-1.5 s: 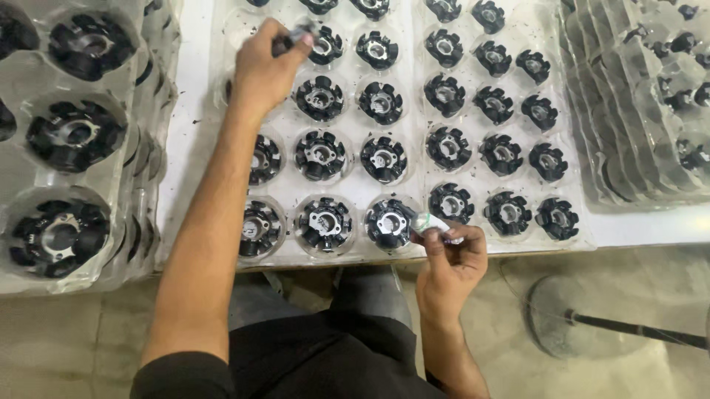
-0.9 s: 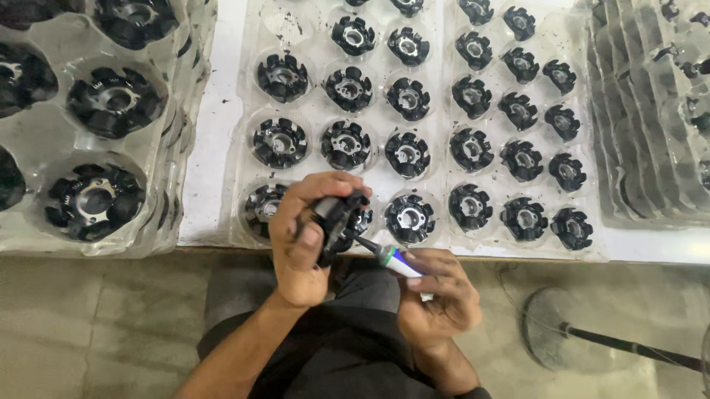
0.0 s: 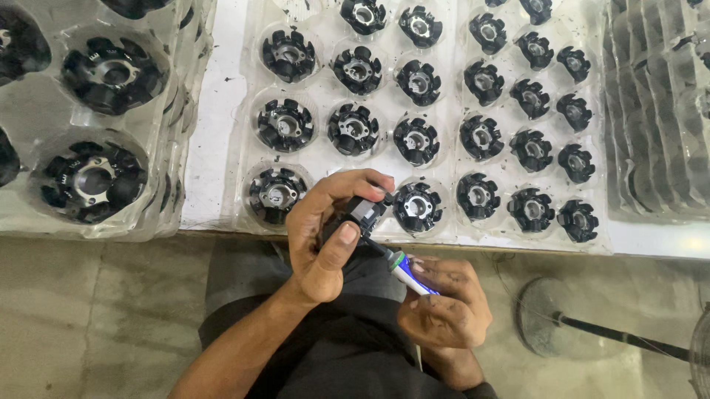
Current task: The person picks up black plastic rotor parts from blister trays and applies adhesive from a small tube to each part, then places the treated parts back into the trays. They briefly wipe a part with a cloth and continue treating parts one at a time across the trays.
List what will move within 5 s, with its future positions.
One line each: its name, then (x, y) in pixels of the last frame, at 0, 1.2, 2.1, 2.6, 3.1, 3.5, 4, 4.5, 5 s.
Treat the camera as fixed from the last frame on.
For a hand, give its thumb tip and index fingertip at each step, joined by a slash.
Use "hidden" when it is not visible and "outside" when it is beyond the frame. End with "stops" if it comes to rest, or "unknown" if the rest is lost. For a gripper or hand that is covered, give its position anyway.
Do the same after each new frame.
small adhesive tube: (407, 273) (409, 252) (444, 232) outside outside hidden hidden hidden hidden
black rotor with metal hub: (355, 219) (336, 210) (290, 190) outside outside stops
left hand: (353, 227)/(373, 192) (301, 190)/(339, 173) (269, 117)/(307, 118) outside outside unknown
right hand: (416, 270)/(429, 297) (409, 250)/(426, 277) (435, 233)/(464, 256) outside outside unknown

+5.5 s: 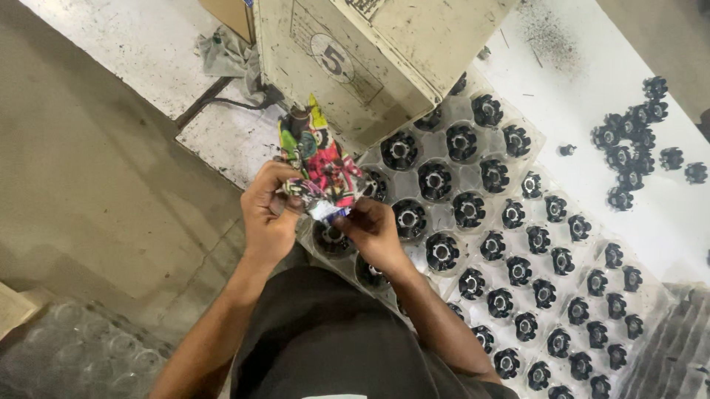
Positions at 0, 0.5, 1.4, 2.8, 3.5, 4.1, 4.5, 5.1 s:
small adhesive tube: (326, 211) (342, 232) (337, 246) (354, 251) (341, 243) (347, 241) (350, 239) (347, 229)
colorful printed cloth: (318, 162) (350, 193) (348, 199) (362, 204) (346, 196) (338, 184) (334, 189) (326, 194)
left hand: (301, 196)/(303, 186) (328, 206)/(330, 198) (328, 222)/(328, 211) (340, 232)/(341, 220) (315, 211)/(321, 213) (320, 223)/(324, 216) (327, 227)/(326, 221) (319, 223)/(312, 215)
right hand: (336, 220)/(336, 213) (345, 245)/(341, 233) (344, 247)/(337, 241) (353, 260)/(346, 246) (352, 264)/(354, 264) (371, 246)/(377, 224) (374, 234)/(361, 222) (354, 234)/(362, 224)

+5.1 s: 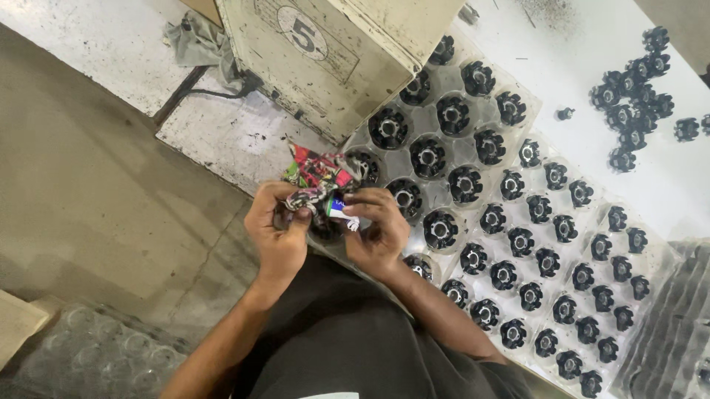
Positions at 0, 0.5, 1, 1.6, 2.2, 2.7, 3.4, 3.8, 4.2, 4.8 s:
small adhesive tube: (339, 209) (313, 197) (393, 191) (578, 316) (597, 324) (575, 358) (545, 388) outside (542, 396) (541, 395)
colorful printed cloth: (318, 177) (288, 182) (233, 93) hidden hidden hidden hidden hidden hidden hidden
black rotor with metal hub: (520, 242) (520, 242) (520, 242) (520, 242) (520, 242) (540, 261) (520, 348) (526, 353) (520, 365) (533, 380)
left hand: (308, 205)/(300, 197) (277, 201)/(272, 193) (252, 133)/(231, 103) (538, 260)/(554, 249) (555, 269)/(545, 255) (571, 300)/(562, 282) (555, 389)/(557, 372) (562, 394)/(565, 377) (543, 394)/(547, 375) outside/(557, 391)
right hand: (347, 214)/(355, 203) (322, 199)/(321, 187) (402, 196)/(394, 186) (586, 325)/(580, 312) (601, 331)/(598, 320) (577, 364)/(579, 354) (540, 390)/(554, 389) outside (537, 396)/outside (538, 395)/outside

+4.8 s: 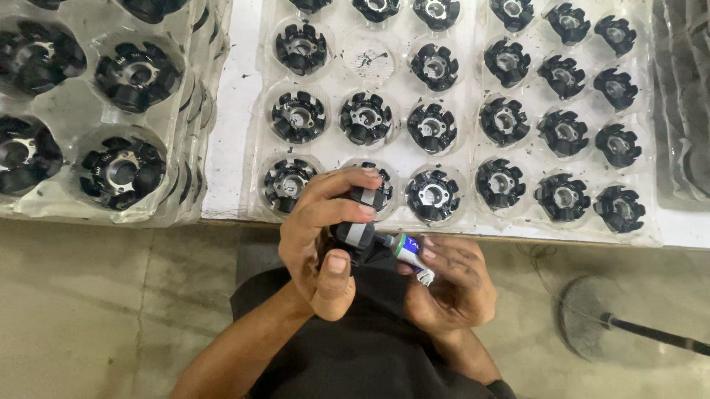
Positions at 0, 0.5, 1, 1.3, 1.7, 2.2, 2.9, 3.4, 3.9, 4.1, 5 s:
small adhesive tube: (409, 253) (412, 252) (412, 232) (413, 216) (404, 218) (418, 204) (502, 221) (481, 224) (467, 220) (450, 230) (426, 256)
black rotor with metal hub: (352, 226) (351, 223) (334, 197) (337, 192) (333, 190) (339, 170) (371, 55) stops
black rotor with metal hub: (375, 6) (375, 6) (375, 6) (375, 6) (375, 6) (375, 6) (375, 6) outside (359, 96) (326, 115) (376, 203)
left hand: (341, 252)/(360, 208) (333, 241)/(356, 199) (284, 191)/(318, 156) (288, 177)/(326, 148) (283, 173)/(322, 151) (295, 145)/(334, 133) (388, 21)/(380, 14) outside (384, 102)/(378, 51) (296, 107)/(337, 68) (364, 208)/(392, 183)
right hand: (414, 258)/(431, 253) (417, 264)/(430, 254) (408, 231)/(431, 229) (407, 217)/(432, 217) (399, 216)/(420, 217) (416, 210)/(439, 206) (497, 231)/(521, 222) (477, 233)/(496, 217) (468, 230)/(488, 215) (450, 241)/(474, 230) (423, 264)/(444, 276)

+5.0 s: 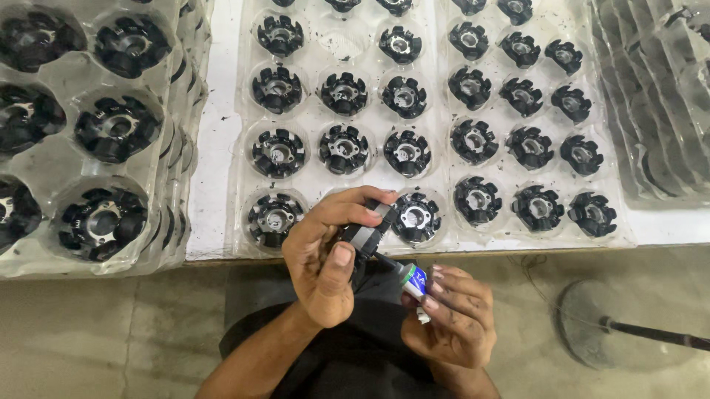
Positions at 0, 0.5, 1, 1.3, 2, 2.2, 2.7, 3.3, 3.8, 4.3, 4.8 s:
small adhesive tube: (414, 282) (417, 275) (428, 266) (429, 262) (427, 253) (433, 243) (479, 259) (474, 265) (491, 264) (470, 252) (452, 275)
black rotor with metal hub: (362, 234) (363, 233) (350, 234) (356, 228) (359, 225) (355, 212) (335, 31) (340, 37) stops
black rotor with metal hub: (404, 96) (404, 96) (404, 96) (404, 96) (404, 96) (404, 96) (404, 96) (404, 96) (427, 101) (357, 196) (379, 236)
left hand: (347, 244)/(372, 217) (348, 237)/(371, 211) (306, 235)/(339, 201) (313, 217)/(347, 187) (324, 204)/(357, 189) (323, 186)/(357, 172) outside (419, 83)/(416, 76) (446, 104)/(423, 99) (357, 200)/(365, 151) (378, 243)/(391, 206)
right hand: (412, 290)/(432, 300) (420, 283)/(435, 291) (419, 270)/(446, 279) (420, 267)/(450, 275) (420, 254)/(445, 263) (431, 251)/(458, 255) (478, 267)/(502, 263) (471, 277)/(493, 270) (500, 274)/(494, 257) (479, 258)/(475, 244) (450, 277)/(471, 276)

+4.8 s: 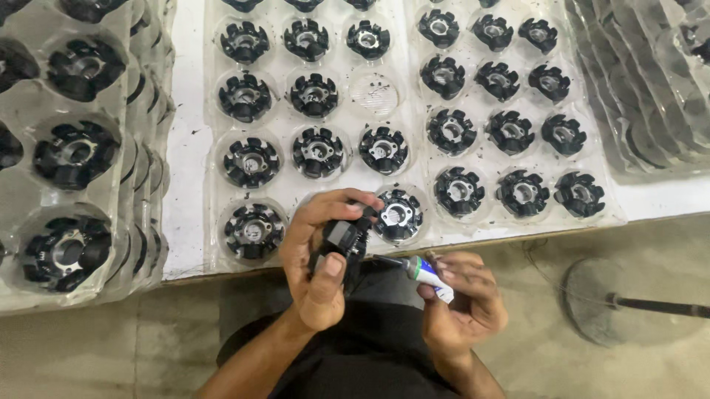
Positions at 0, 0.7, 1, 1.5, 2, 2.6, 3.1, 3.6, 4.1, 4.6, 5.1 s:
small adhesive tube: (427, 275) (403, 278) (401, 275) (406, 259) (398, 258) (418, 253) (458, 206) (454, 204) (488, 201) (440, 269) (416, 274)
black rotor with metal hub: (345, 244) (348, 240) (340, 235) (330, 232) (333, 233) (336, 218) (380, 81) stops
black rotor with metal hub: (367, 39) (367, 39) (367, 39) (367, 39) (367, 39) (367, 39) (367, 39) (375, 66) (386, 105) (358, 218) (355, 236)
left hand: (334, 255)/(350, 214) (327, 248)/(350, 213) (313, 238)/(343, 209) (282, 226)/(314, 191) (290, 222)/(321, 195) (296, 196)/(333, 180) (379, 45)/(377, 46) unknown
right hand: (426, 277)/(446, 274) (411, 283)/(422, 282) (405, 273)/(419, 277) (397, 261)/(425, 260) (393, 258)/(417, 260) (415, 257)/(437, 251) (454, 211)/(473, 210) (450, 206)/(467, 205) (488, 211)/(496, 199) (437, 268)/(460, 269) (420, 273)/(441, 278)

